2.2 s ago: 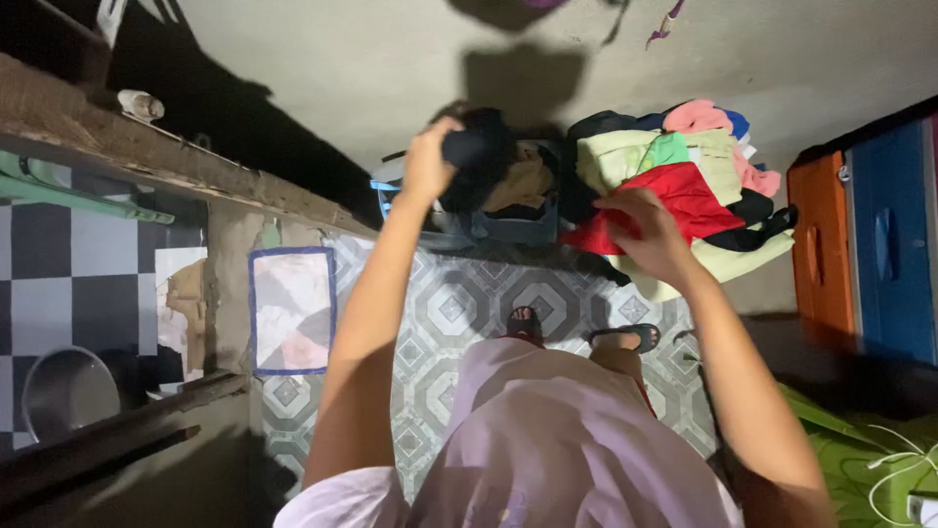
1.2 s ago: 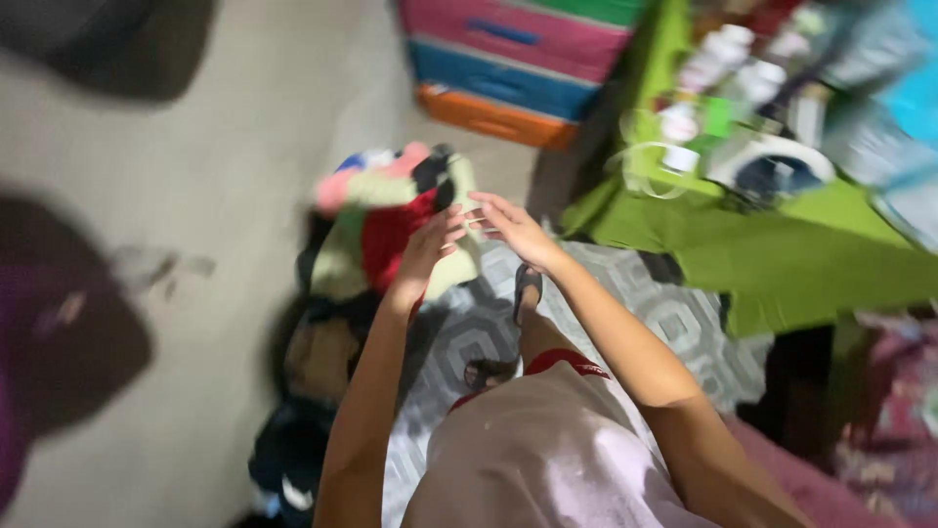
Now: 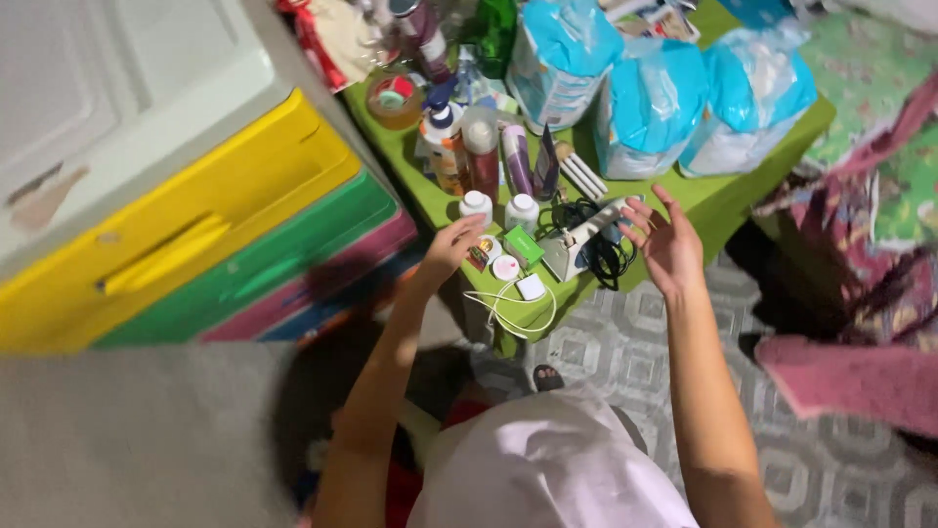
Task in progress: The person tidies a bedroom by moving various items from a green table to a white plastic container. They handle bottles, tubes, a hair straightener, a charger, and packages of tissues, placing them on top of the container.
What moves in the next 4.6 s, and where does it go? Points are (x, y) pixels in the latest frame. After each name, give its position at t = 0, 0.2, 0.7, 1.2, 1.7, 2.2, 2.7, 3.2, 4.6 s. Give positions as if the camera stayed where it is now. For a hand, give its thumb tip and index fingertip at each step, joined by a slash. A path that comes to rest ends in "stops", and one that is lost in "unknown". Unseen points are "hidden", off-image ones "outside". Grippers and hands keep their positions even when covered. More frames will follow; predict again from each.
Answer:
black garment with white print: outside outside outside outside outside outside outside outside (493, 524)
left hand: (478, 232)/(485, 217) (478, 227)/(488, 212) (480, 226)/(491, 216) (456, 250)/(464, 237) (451, 339)/(446, 322) (461, 392)/(450, 369) (468, 513)/(455, 492) outside outside
right hand: (675, 201)/(651, 187) (669, 226)/(655, 212) (637, 280)/(633, 266) (588, 242)/(571, 230) (552, 259)/(530, 252) (512, 344)/(491, 347) (504, 510)/(483, 504) outside (541, 511)/(497, 491)

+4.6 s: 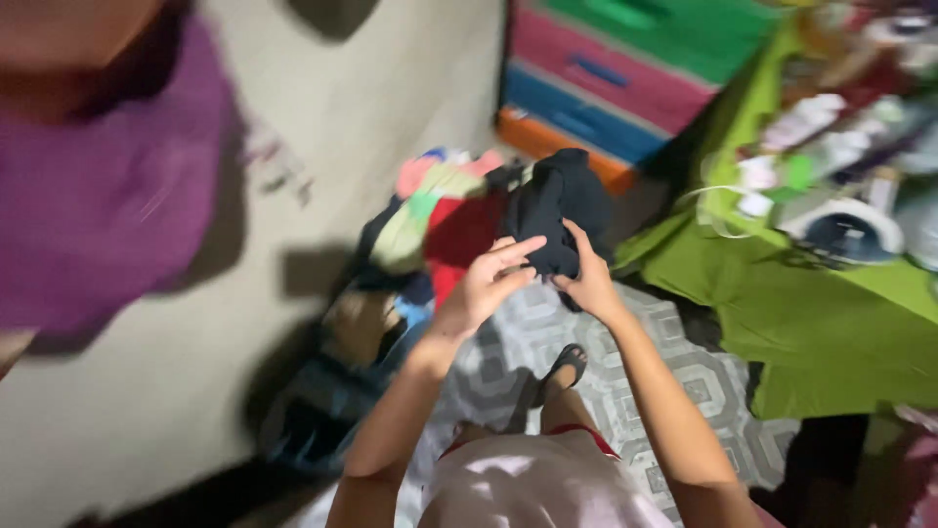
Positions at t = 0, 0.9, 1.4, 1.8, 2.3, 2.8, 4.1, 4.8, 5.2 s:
black garment with white print: (554, 213) (771, 143) (680, 221) (733, 295) (766, 155) (784, 263) (825, 339) (843, 296) (742, 326)
orange and white pump bottle: (804, 71) (804, 71) (804, 71) (804, 71) (804, 71) (775, 116) (843, 195) (792, 213) (821, 209)
left hand: (531, 277)/(544, 243) (680, 74)/(713, 28) (708, 138)/(752, 133) (683, 194)/(685, 206) (827, 90)/(821, 115) (764, 136)/(787, 86) (852, 201)/(918, 222) (849, 257)/(905, 260) (867, 201)/(883, 261)
right hand: (549, 280)/(563, 221) (809, 170)/(801, 164) (786, 229)/(769, 230) (868, 322)/(861, 305) (769, 160)/(821, 145) (811, 230)/(847, 235) outside (794, 262)/(849, 271) (862, 360)/(860, 336)

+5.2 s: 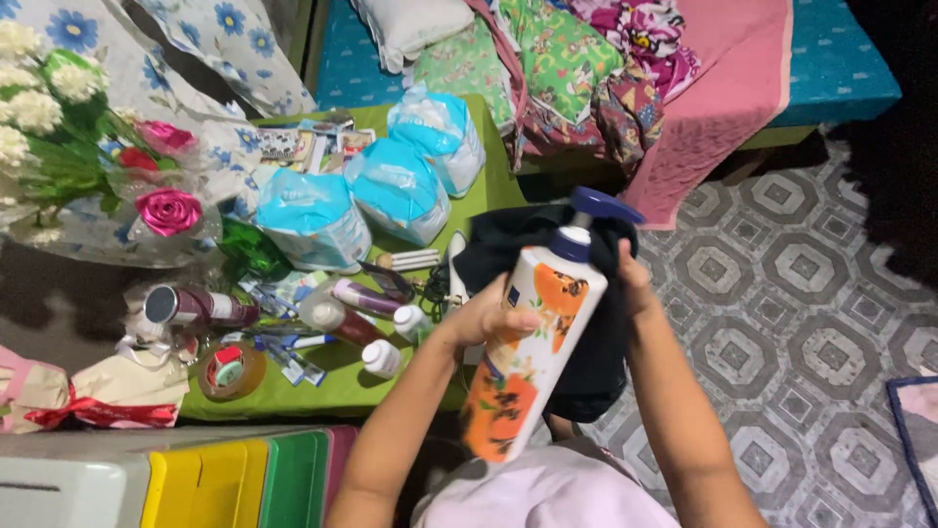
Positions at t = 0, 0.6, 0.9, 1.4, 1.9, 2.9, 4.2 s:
black garment with white print: (594, 315) (487, 265) (464, 338) (410, 414) (239, 430) (212, 433) (631, 260)
orange and white pump bottle: (531, 340) (400, 221) (355, 253) (116, 480) outside outside hidden
tall red bottle with clear cap: (340, 320) (340, 320) (340, 320) (340, 320) (340, 320) (340, 320) (364, 282)
left hand: (535, 323)/(553, 273) (443, 227)/(398, 189) (393, 272)/(298, 223) (202, 436)/(97, 384) outside outside (393, 284)/(351, 247)
right hand: (625, 248)/(578, 239) (473, 311)/(478, 272) (476, 242)/(435, 252) (367, 327)/(350, 339) (197, 433)/(194, 401) (188, 452)/(157, 414) (629, 269)/(633, 277)

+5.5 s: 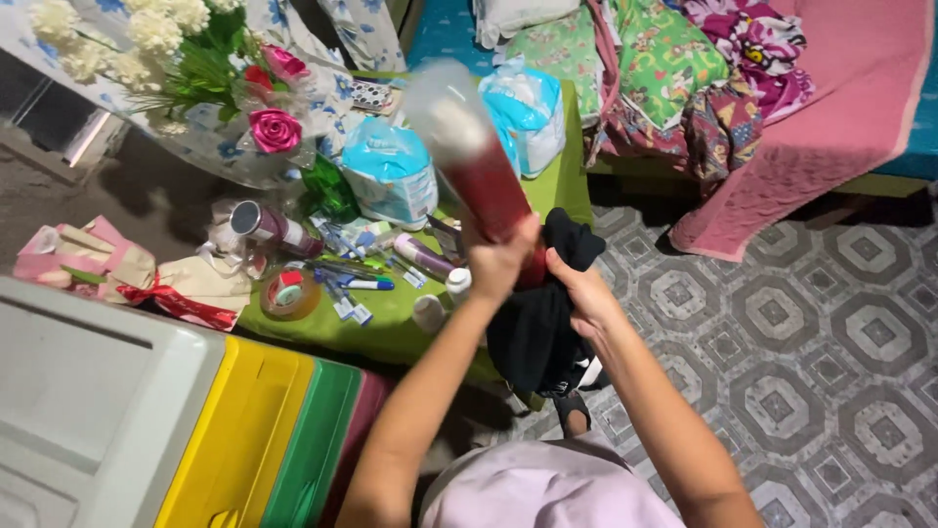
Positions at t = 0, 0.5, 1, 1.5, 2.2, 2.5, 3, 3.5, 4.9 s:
black garment with white print: (542, 315) (521, 339) (356, 367) (262, 356) (268, 357) (286, 357) (372, 318) (657, 248) (517, 259)
tall red bottle with clear cap: (484, 176) (409, 220) outside outside outside outside outside stops
lilac tube: (425, 257) (425, 257) (425, 257) (425, 257) (425, 257) (425, 257) (434, 250) (440, 244) (531, 183)
left hand: (533, 216)/(508, 194) (474, 247)/(429, 214) (33, 297)/outside outside (98, 297)/(78, 307) (74, 295)/(72, 305) (214, 224)/(210, 231) (444, 260)/(441, 249) (502, 209)/(513, 206)
right hand: (551, 250)/(541, 237) (500, 292)/(498, 263) (286, 348)/(291, 304) (211, 387)/(207, 315) (219, 381)/(210, 311) (230, 376)/(226, 309) (378, 275)/(393, 274) (668, 230)/(686, 211) (520, 294)/(499, 251)

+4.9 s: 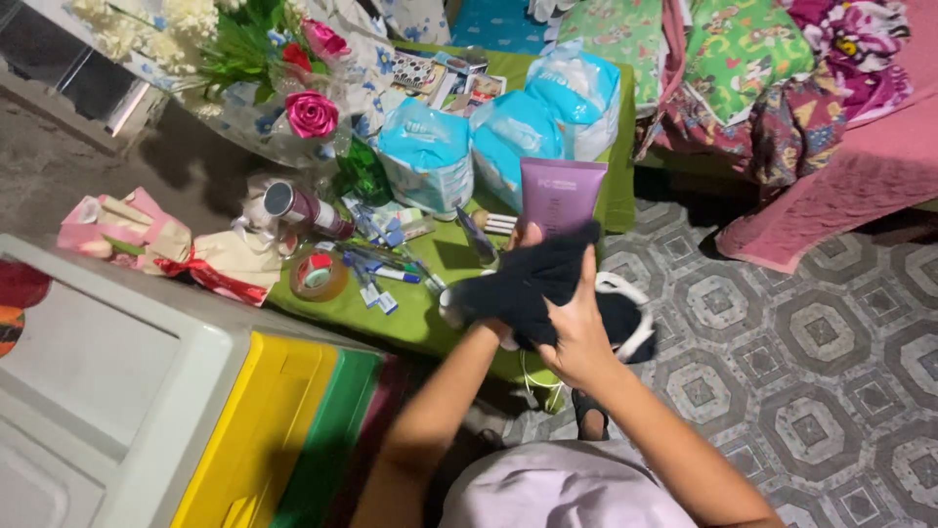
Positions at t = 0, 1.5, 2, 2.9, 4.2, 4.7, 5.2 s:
black garment with white print: (539, 290) (526, 411) (268, 439) (230, 430) (734, 316) (626, 299) (637, 290)
lilac tube: (560, 202) (442, 373) outside outside hidden hidden hidden
dark purple Juice for Skin tube: (476, 236) (476, 236) (476, 236) (476, 236) (478, 230) (558, 236) (602, 171)
left hand: (526, 231)/(538, 225) (484, 361)/(425, 331) outside outside (479, 215)/(473, 204) (556, 191)/(565, 179) (579, 236)/(575, 212)
right hand: (540, 326)/(520, 282) (474, 316)/(466, 303) (180, 396)/(184, 368) (157, 427)/(141, 406) (794, 302)/(811, 268) (603, 277)/(608, 255) (598, 283)/(611, 252)

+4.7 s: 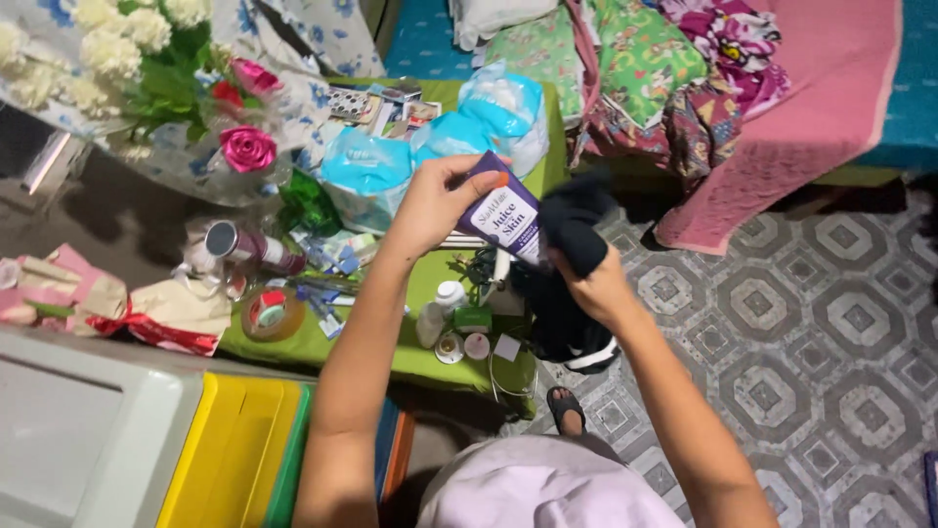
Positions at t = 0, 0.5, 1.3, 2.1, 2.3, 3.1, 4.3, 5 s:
black garment with white print: (575, 271) (580, 258) (605, 291) (560, 236) (532, 242) (390, 331) (252, 376) (255, 381)
dark purple Juice for Skin tube: (503, 214) (543, 167) (567, 291) (527, 176) (503, 176) (337, 216) outside outside
left hand: (496, 175)/(504, 166) (530, 227)/(525, 208) (579, 279)/(572, 253) (503, 232)/(528, 220) (480, 239)/(524, 228) (359, 289)/(386, 254) outside (62, 334)/(34, 360)
right hand: (551, 254)/(554, 235) (546, 258)/(552, 227) (607, 187)/(615, 195) (524, 273)/(537, 233) (501, 262)/(508, 220) (352, 339)/(326, 301) (169, 372)/(184, 367) (164, 381)/(189, 367)

